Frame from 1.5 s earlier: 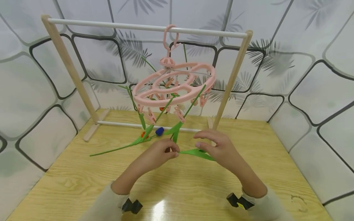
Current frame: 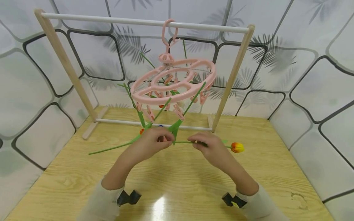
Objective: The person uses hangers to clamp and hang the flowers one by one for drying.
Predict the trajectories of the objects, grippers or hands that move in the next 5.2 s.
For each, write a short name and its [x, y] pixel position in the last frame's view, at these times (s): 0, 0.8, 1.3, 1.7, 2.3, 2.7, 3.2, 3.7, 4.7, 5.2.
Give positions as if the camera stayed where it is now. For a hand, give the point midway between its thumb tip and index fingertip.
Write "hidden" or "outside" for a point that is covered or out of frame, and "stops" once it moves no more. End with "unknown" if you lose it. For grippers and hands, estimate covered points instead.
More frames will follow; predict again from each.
yellow-orange tulip: [199, 144] [200, 136] [197, 144] [192, 147] [191, 150] [189, 151] [190, 152] [189, 150] [190, 152] [191, 152]
left hand: [174, 143] [162, 123] [182, 132] [191, 137] [193, 140] [192, 138] [193, 139] [193, 140] [194, 142] [196, 144]
right hand: [190, 143] [201, 139] [196, 139] [193, 139] [192, 138] [196, 133] [204, 128] [220, 101] [206, 85] [198, 93]

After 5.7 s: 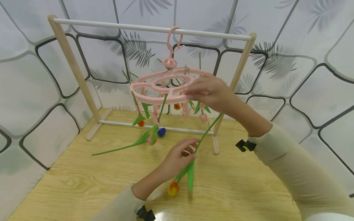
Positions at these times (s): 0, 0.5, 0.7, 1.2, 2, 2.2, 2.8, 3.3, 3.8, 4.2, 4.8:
yellow-orange tulip: [194, 155] [193, 155] [194, 155] [193, 155] [193, 156] [192, 157] [180, 152] [178, 152] [176, 145] [177, 137] [180, 131]
left hand: [198, 147] [198, 148] [198, 148] [198, 148] [199, 148] [198, 150] [187, 146] [185, 147] [184, 139] [185, 131] [187, 123]
right hand: [187, 97] [173, 96] [168, 96] [160, 95] [172, 90] [182, 87] [181, 111] [182, 109] [183, 107] [185, 106] [186, 105]

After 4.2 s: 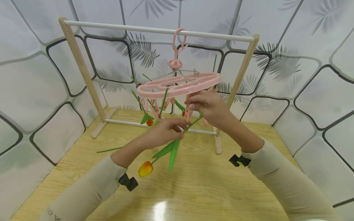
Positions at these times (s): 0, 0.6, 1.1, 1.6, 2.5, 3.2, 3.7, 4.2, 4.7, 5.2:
yellow-orange tulip: [180, 136] [184, 130] [185, 129] [183, 129] [181, 127] [182, 123] [189, 118] stops
blue tulip: [113, 149] [113, 149] [113, 149] [113, 149] [113, 149] [113, 149] [113, 149] [113, 149] [113, 149] [137, 144]
left hand: [187, 130] [190, 122] [191, 122] [190, 122] [186, 120] [182, 123] [176, 125] [159, 139] [124, 139] [119, 144]
right hand: [188, 106] [189, 105] [188, 106] [186, 106] [185, 107] [214, 83] [234, 71] [217, 80] [211, 86] [210, 89]

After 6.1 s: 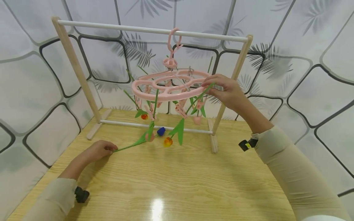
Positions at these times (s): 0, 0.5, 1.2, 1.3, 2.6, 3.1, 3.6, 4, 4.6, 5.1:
blue tulip: [134, 145] [136, 146] [149, 145] [153, 146] [204, 148] [207, 141] [205, 145] [203, 141] [207, 139] [196, 141]
left hand: [115, 151] [115, 154] [131, 154] [134, 156] [182, 154] [185, 144] [184, 144] [187, 141] [193, 137] [196, 138]
right hand: [204, 89] [203, 90] [203, 89] [203, 89] [205, 135] [198, 139] [195, 146] [202, 144] [206, 132] [200, 130]

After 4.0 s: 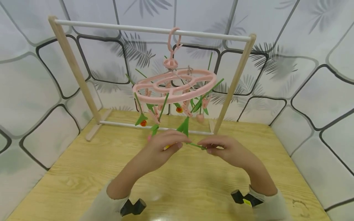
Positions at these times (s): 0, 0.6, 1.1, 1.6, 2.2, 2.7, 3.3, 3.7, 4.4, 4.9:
blue tulip: [203, 147] [208, 145] [197, 147] [194, 148] [194, 147] [194, 146] [195, 147] [195, 149] [196, 153] [197, 154]
left hand: [187, 144] [193, 140] [197, 142] [196, 141] [196, 142] [195, 142] [197, 144] [198, 145] [200, 149] [200, 151]
right hand: [203, 147] [207, 135] [201, 133] [198, 134] [198, 135] [199, 134] [226, 95] [216, 83] [203, 91] [186, 96]

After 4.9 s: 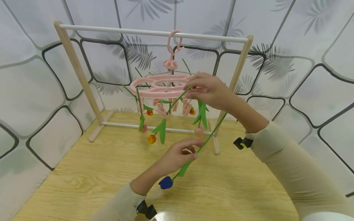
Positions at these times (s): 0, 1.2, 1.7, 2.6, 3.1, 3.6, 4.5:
blue tulip: [197, 152] [197, 151] [196, 151] [199, 146] [200, 138] stops
left hand: [201, 149] [200, 148] [200, 148] [202, 143] [203, 133] [201, 135] [201, 136]
right hand: [186, 95] [166, 93] [167, 93] [182, 89] [183, 108] [176, 111] [179, 106]

